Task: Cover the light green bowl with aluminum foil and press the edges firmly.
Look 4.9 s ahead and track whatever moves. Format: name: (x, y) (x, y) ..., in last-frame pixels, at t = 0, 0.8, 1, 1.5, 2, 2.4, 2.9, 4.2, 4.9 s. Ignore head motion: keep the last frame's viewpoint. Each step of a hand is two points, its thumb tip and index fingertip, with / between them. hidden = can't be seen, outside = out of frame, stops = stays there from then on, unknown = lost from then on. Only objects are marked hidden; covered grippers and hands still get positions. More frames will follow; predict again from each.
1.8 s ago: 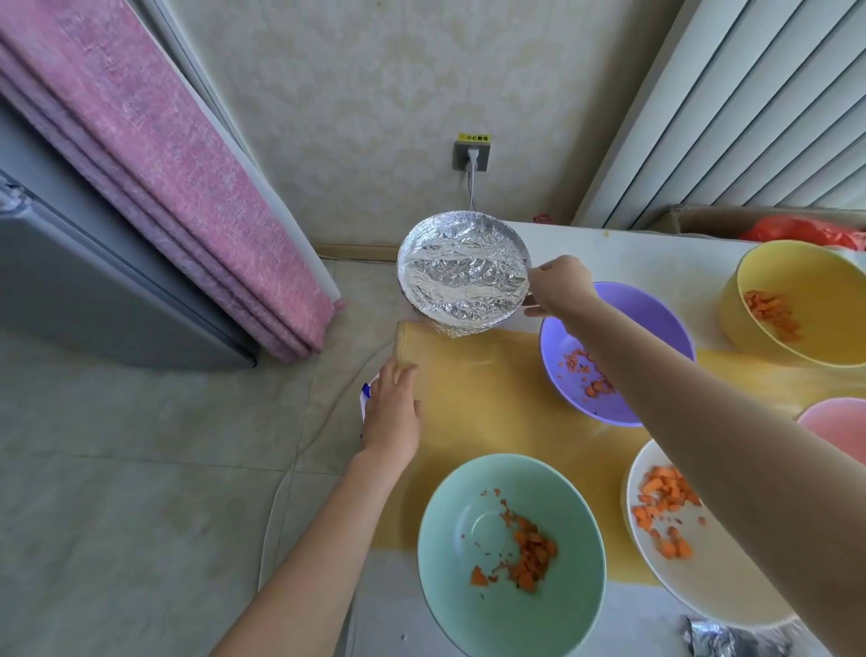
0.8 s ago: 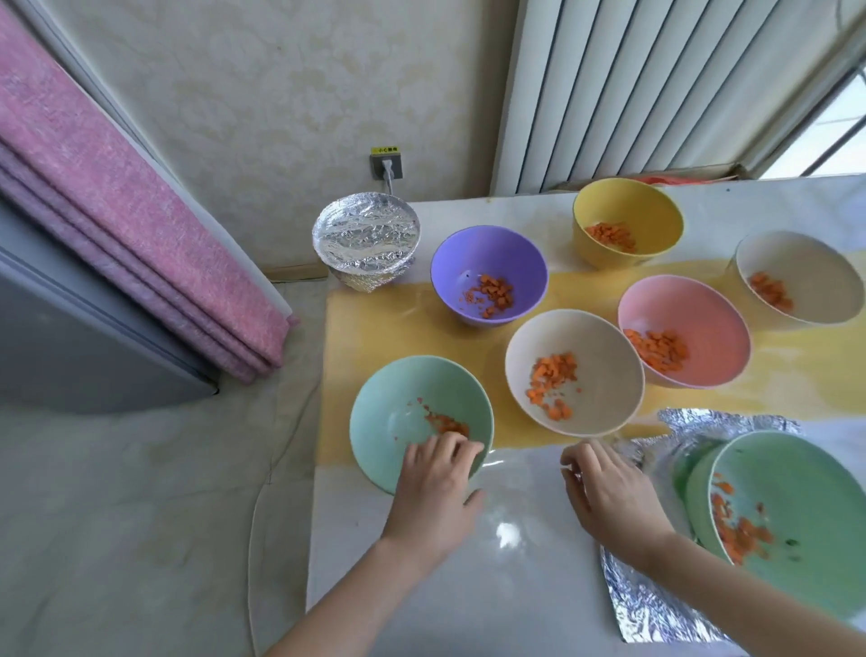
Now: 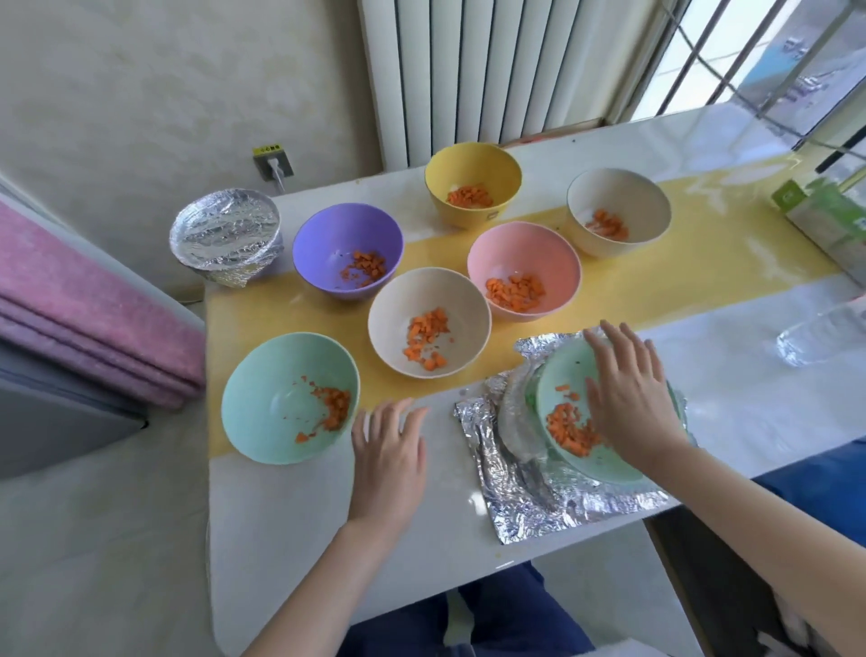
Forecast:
light green bowl with carrots: (291, 397) (291, 397) (291, 397) (291, 397) (291, 397) (291, 397) (269, 400) hidden hidden
large green bowl with carrots: (602, 410) (634, 400) (650, 393) (617, 398) (604, 414) stops
crinkled aluminum foil sheet: (541, 427) (563, 428) (581, 419) (520, 355) (513, 338) (453, 372) (387, 383) (283, 474) (297, 465)
left hand: (416, 445)/(422, 412) (547, 400)/(531, 401) (551, 387)/(550, 395) (480, 351)/(466, 346) (471, 346)/(438, 330) (407, 394)/(362, 360) (264, 435)/(227, 432) (162, 481)/(197, 483) (213, 474)/(198, 507)
right hand: (597, 388)/(592, 336) (687, 359)/(674, 356) (700, 354)/(687, 352) (669, 357)/(659, 353) (614, 345)/(612, 304) (496, 317)/(511, 308) (437, 332)/(467, 343) (347, 395)/(371, 415) (361, 403)/(380, 425)

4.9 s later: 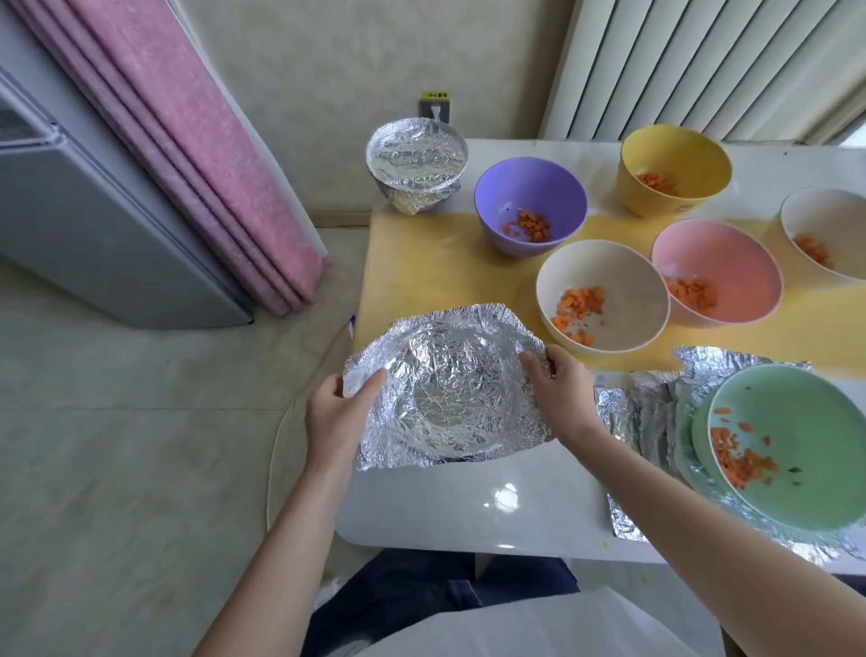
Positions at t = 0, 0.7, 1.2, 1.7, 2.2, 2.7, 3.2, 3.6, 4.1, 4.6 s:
crinkled aluminum foil sheet: (451, 387) (449, 352) (435, 350) (449, 387) (439, 393) (447, 428) (460, 460) (462, 463) (454, 411) (443, 397)
left hand: (383, 368)/(364, 393) (389, 377)/(370, 381) (364, 353)/(368, 353) (368, 350)/(373, 379) (370, 370)/(358, 383) (389, 358)/(361, 385) (414, 371)/(394, 362) (433, 375)/(404, 377) (396, 370)/(376, 394) (368, 362)/(363, 390)
right hand: (524, 351)/(540, 377) (541, 337)/(540, 367) (525, 373)/(548, 352) (500, 328)/(525, 354) (494, 341)/(512, 363) (470, 366)/(472, 364) (457, 378)/(480, 381) (452, 364)/(503, 380) (474, 319)/(509, 344) (484, 327)/(504, 342)

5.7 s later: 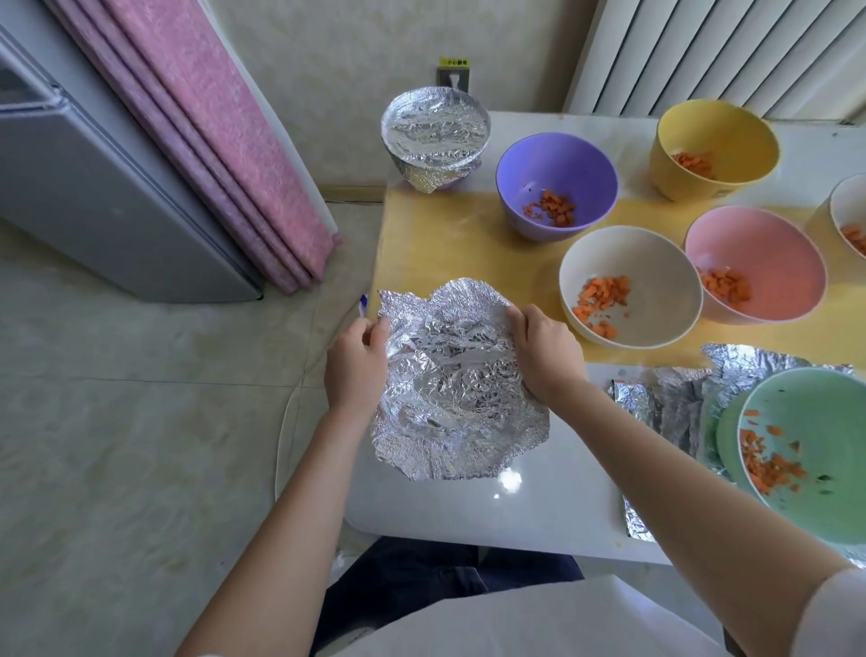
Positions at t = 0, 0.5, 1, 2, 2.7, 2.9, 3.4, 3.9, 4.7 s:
crinkled aluminum foil sheet: (457, 381) (457, 375) (464, 377) (478, 388) (474, 381) (473, 383) (474, 384) (476, 375) (470, 373)
left hand: (384, 316)/(381, 347) (384, 319)/(380, 345) (372, 347)/(389, 359) (447, 344)/(432, 296) (413, 322)/(407, 328) (414, 325)/(401, 330) (396, 336)/(363, 351) (406, 346)/(400, 351) (383, 346)/(386, 362)
right hand: (509, 305)/(518, 330) (502, 304)/(530, 343) (514, 305)/(535, 297) (486, 384)/(513, 334) (549, 347)/(560, 372) (555, 349)/(566, 381) (561, 360)/(575, 332) (532, 350)/(546, 344) (538, 326)/(549, 361)

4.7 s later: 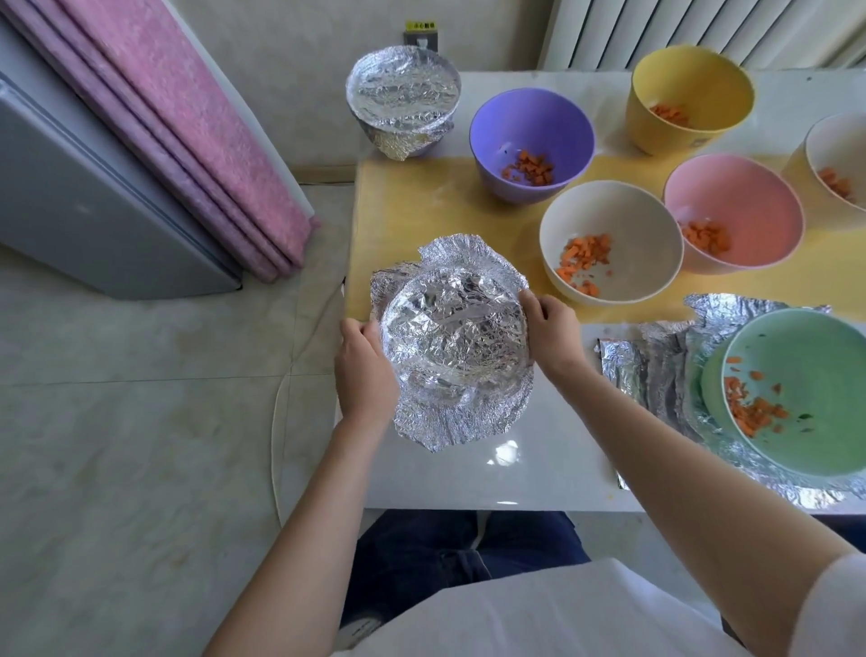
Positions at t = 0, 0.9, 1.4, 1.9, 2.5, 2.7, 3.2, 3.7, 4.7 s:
light green bowl with carrots: (455, 341) (453, 343) (454, 344) (458, 352) (460, 367) (464, 369) (465, 369) (466, 360) (462, 359)
crinkled aluminum foil sheet: (455, 340) (454, 343) (456, 349) (459, 357) (462, 371) (465, 374) (467, 375) (466, 359) (462, 358)
left hand: (363, 319)/(369, 335) (435, 317)/(411, 271) (392, 306)/(394, 285) (392, 315)/(394, 294) (442, 319)/(441, 269) (451, 312)/(447, 273) (427, 299)/(434, 285) (404, 377)/(394, 359) (393, 326)/(405, 314)
right hand: (521, 288)/(533, 322) (468, 311)/(468, 267) (503, 286)/(486, 281) (508, 294)/(494, 311) (455, 321)/(456, 279) (455, 299)/(455, 281) (453, 293)/(448, 291) (484, 343)/(489, 305) (525, 324)/(510, 306)

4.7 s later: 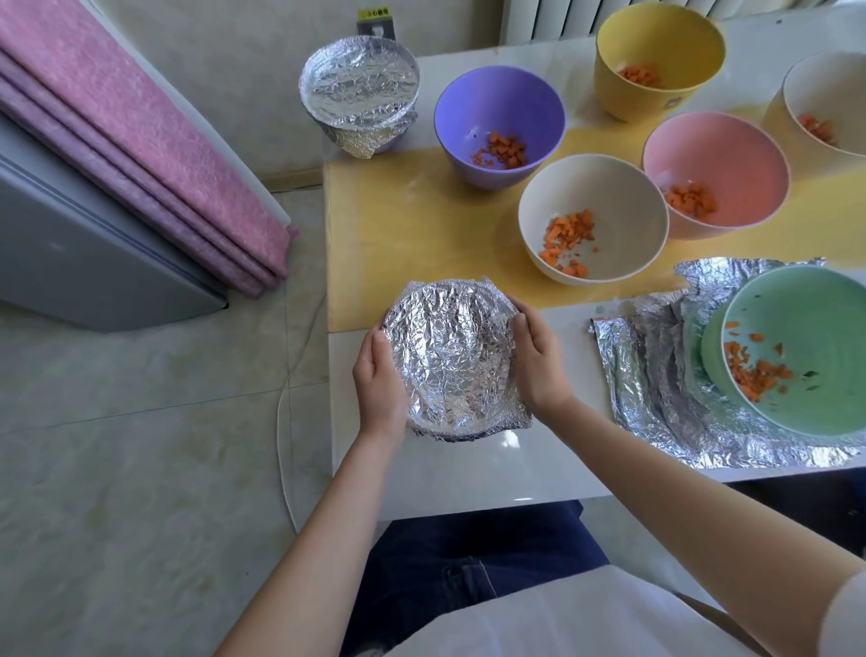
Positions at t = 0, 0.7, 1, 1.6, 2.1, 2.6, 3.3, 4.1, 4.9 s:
light green bowl with carrots: (453, 359) (459, 362) (459, 362) (461, 364) (464, 365) (509, 379) (526, 400) (528, 408) (531, 406)
crinkled aluminum foil sheet: (453, 358) (459, 362) (459, 362) (461, 364) (464, 365) (506, 380) (526, 400) (528, 408) (531, 406)
left hand: (378, 334)/(390, 319) (402, 299)/(417, 284) (401, 302)/(417, 289) (379, 372)/(383, 360) (385, 366)/(396, 358) (465, 312)/(462, 306) (444, 385)/(436, 360) (446, 368)/(447, 357) (447, 371)/(450, 375)
right hand: (514, 315)/(497, 297) (472, 282)/(458, 282) (473, 282)/(460, 284) (505, 302)/(494, 297) (545, 338)/(520, 319) (541, 320)/(532, 280) (527, 325)/(512, 314) (491, 344)/(458, 334) (481, 330)/(462, 333)

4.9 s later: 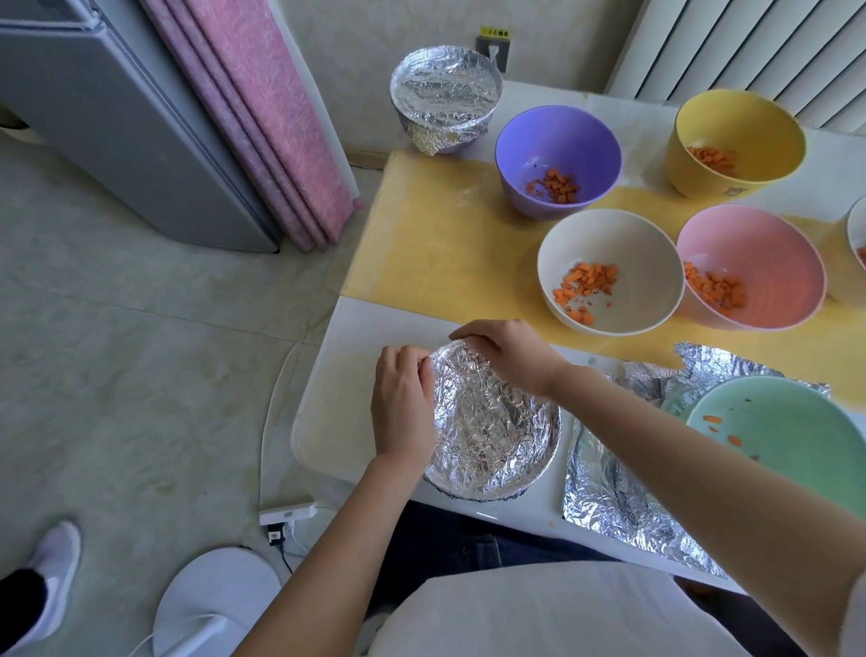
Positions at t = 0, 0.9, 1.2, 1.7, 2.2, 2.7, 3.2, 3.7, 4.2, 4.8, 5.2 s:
light green bowl with carrots: (487, 420) (487, 428) (488, 424) (488, 427) (492, 428) (493, 434) (492, 439) stops
crinkled aluminum foil sheet: (487, 420) (487, 428) (488, 424) (488, 427) (492, 428) (493, 434) (492, 439) stops
left hand: (423, 361)/(424, 365) (422, 367)/(419, 372) (424, 366)/(423, 371) (428, 357)/(430, 362) (426, 361)/(429, 367) (433, 359)/(432, 367) (442, 362)/(441, 370) (443, 367)/(449, 363) (442, 371)/(450, 366) (439, 364)/(445, 364) (444, 363)/(442, 366)
right hand: (468, 336)/(451, 334) (442, 347)/(426, 343) (469, 343)/(452, 342) (485, 347)/(437, 337) (485, 343)/(472, 340) (469, 347)/(452, 349) (466, 350)/(449, 345) (494, 350)/(493, 359) (481, 357)/(461, 354) (491, 353)/(489, 357) (472, 355)/(450, 346)

